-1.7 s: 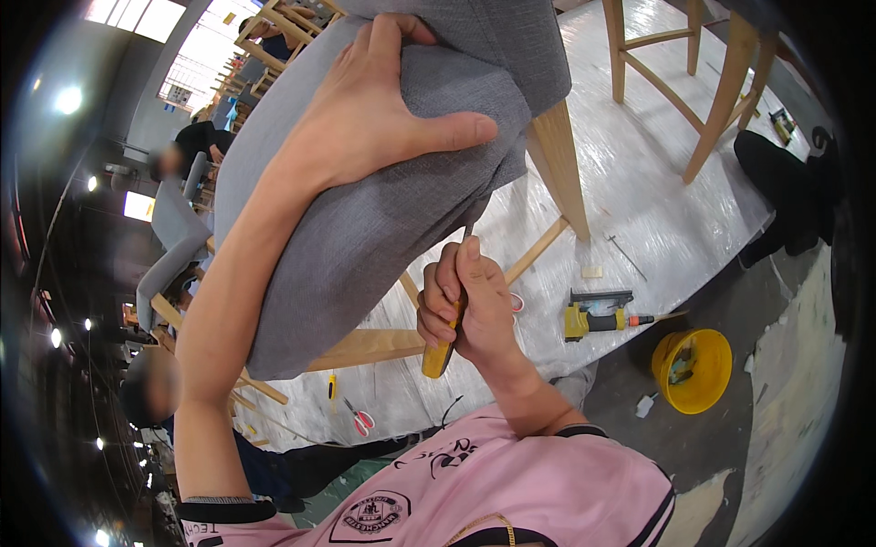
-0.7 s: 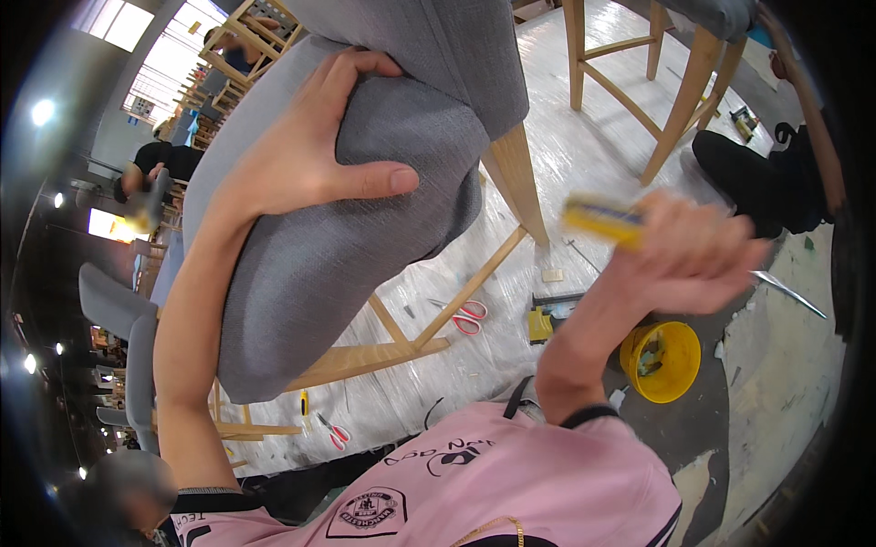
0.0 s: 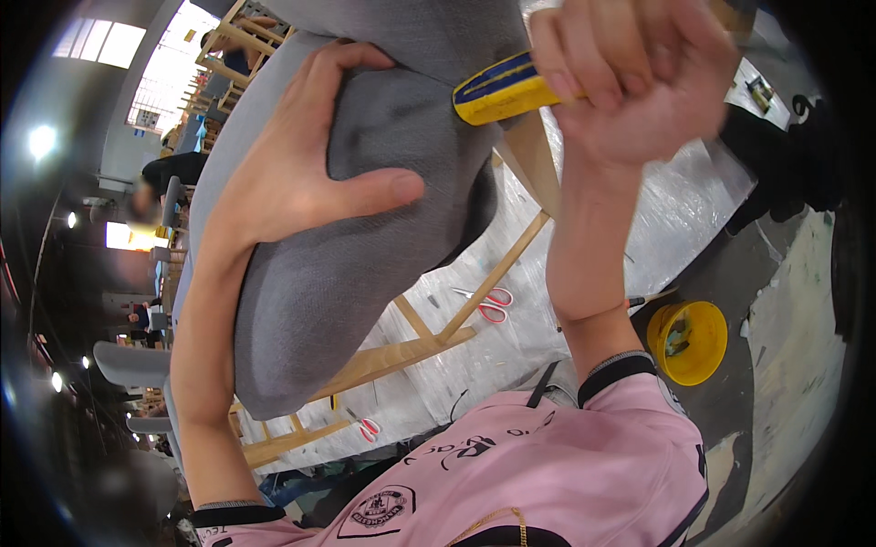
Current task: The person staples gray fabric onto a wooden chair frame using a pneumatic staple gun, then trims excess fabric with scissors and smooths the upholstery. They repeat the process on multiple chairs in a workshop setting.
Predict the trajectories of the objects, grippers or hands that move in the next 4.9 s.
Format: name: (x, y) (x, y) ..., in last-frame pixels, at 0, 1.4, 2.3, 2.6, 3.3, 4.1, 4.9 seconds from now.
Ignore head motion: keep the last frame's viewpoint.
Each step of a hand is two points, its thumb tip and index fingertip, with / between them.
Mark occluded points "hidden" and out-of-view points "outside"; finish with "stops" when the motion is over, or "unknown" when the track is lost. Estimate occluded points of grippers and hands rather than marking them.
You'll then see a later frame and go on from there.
yellow-handled screwdriver: (561, 79) (444, 323) (404, 314) (417, 295) (454, 300) (391, 327) (416, 318)
left hand: (404, 195)/(376, 63) (446, 228)/(502, 204) (424, 140)/(443, 89) (426, 154)/(435, 91) (449, 220)/(513, 201) (387, 166)/(384, 74) (396, 164)/(378, 67)
right hand: (751, 55)/(718, 111) (453, 306)/(419, 322) (405, 306)/(383, 320) (417, 301)/(395, 312) (456, 305)/(425, 314) (408, 278)/(371, 308) (416, 291)/(406, 315)

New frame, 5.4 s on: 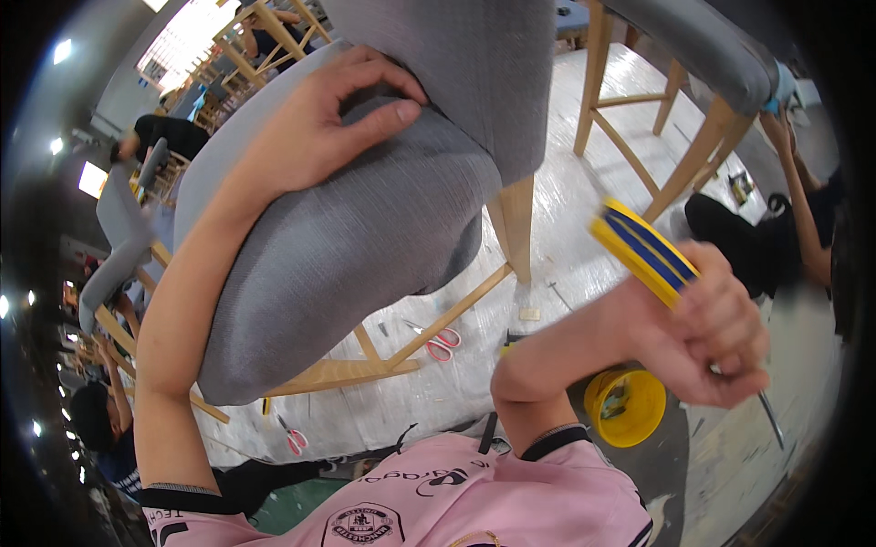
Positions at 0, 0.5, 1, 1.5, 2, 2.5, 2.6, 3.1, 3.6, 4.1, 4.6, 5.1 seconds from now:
yellow-handled screwdriver: (691, 298) (609, 230) (645, 211) (588, 109) outside outside outside (594, 310) (560, 309) (551, 276) (427, 186) (428, 193)
left hand: (407, 117)/(410, 102) (388, 117)/(399, 101) (361, 235)/(356, 209) (277, 41)/(262, 64) (276, 28)/(266, 53) (274, 31)/(262, 52) (274, 29)/(262, 50) (268, 36)/(254, 54) (305, 63)/(266, 42) (317, 102)/(277, 45) (243, 75)/(232, 88) (230, 106)/(237, 91)
right hand: (752, 360)/(704, 346) (699, 273)/(637, 269) (644, 192)/(635, 215) (588, 95)/(569, 104) outside outside outside (587, 291)/(582, 301) (547, 300)/(548, 286) (534, 295)/(524, 253) (459, 215)/(448, 187) (432, 212)/(424, 172)

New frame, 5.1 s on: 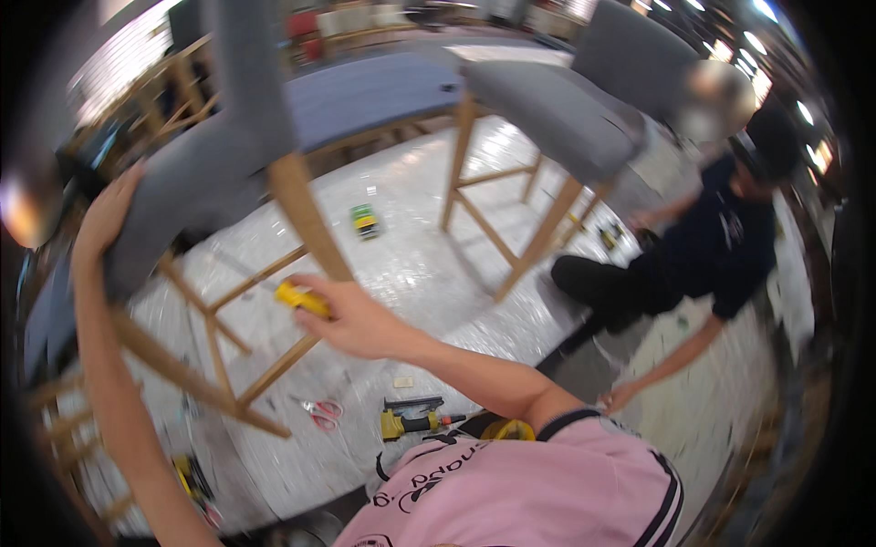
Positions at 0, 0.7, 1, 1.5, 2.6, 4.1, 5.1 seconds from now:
yellow-handled screwdriver: (298, 295) (274, 210) (284, 216) (299, 223) (275, 191) (261, 161) (233, 76)
left hand: (136, 180)/(143, 162) (152, 158)/(143, 154) (142, 164)/(131, 166) (175, 129)/(164, 135) (158, 119)/(151, 113) (158, 117)/(149, 109) (156, 125)/(153, 126)
right hand: (301, 314)/(295, 275) (320, 242)/(312, 218) (300, 214)/(273, 197) (358, 253)/(328, 214) (293, 189)/(292, 185) (281, 166)/(274, 142) (280, 18)/(234, 49)

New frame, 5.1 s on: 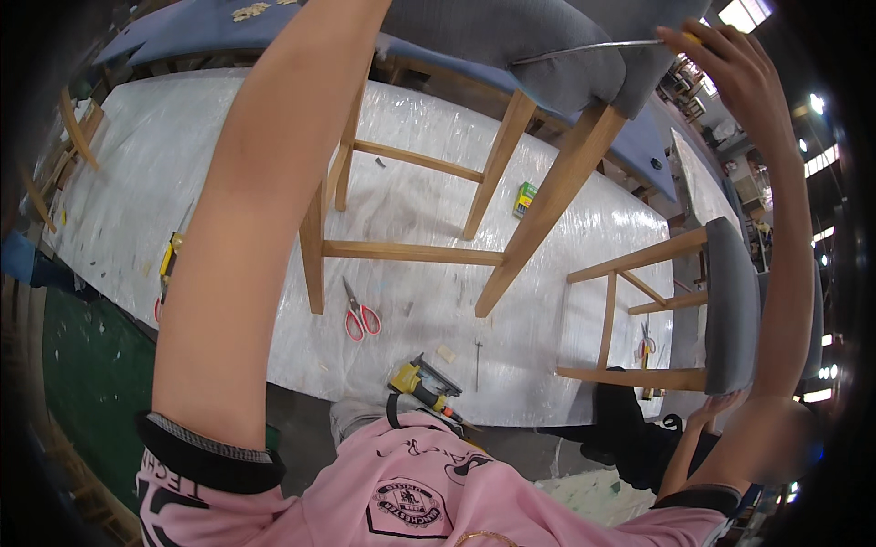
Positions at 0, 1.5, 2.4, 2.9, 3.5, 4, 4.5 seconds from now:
yellow-handled screwdriver: (643, 44) (536, 361) (632, 191) (634, 181) stops
left hand: outside (517, 26)/(531, 30) (539, 80)/(550, 67) (535, 77)/(547, 63) (545, 85)/(559, 71) (539, 84)/(553, 70) (538, 88)/(551, 68)
right hand: (716, 68)/(677, 39) (537, 355)/(531, 340) (648, 244)/(641, 206) (653, 225)/(644, 193) (654, 224)/(646, 194) (660, 226)/(651, 194) (652, 217)/(650, 188)

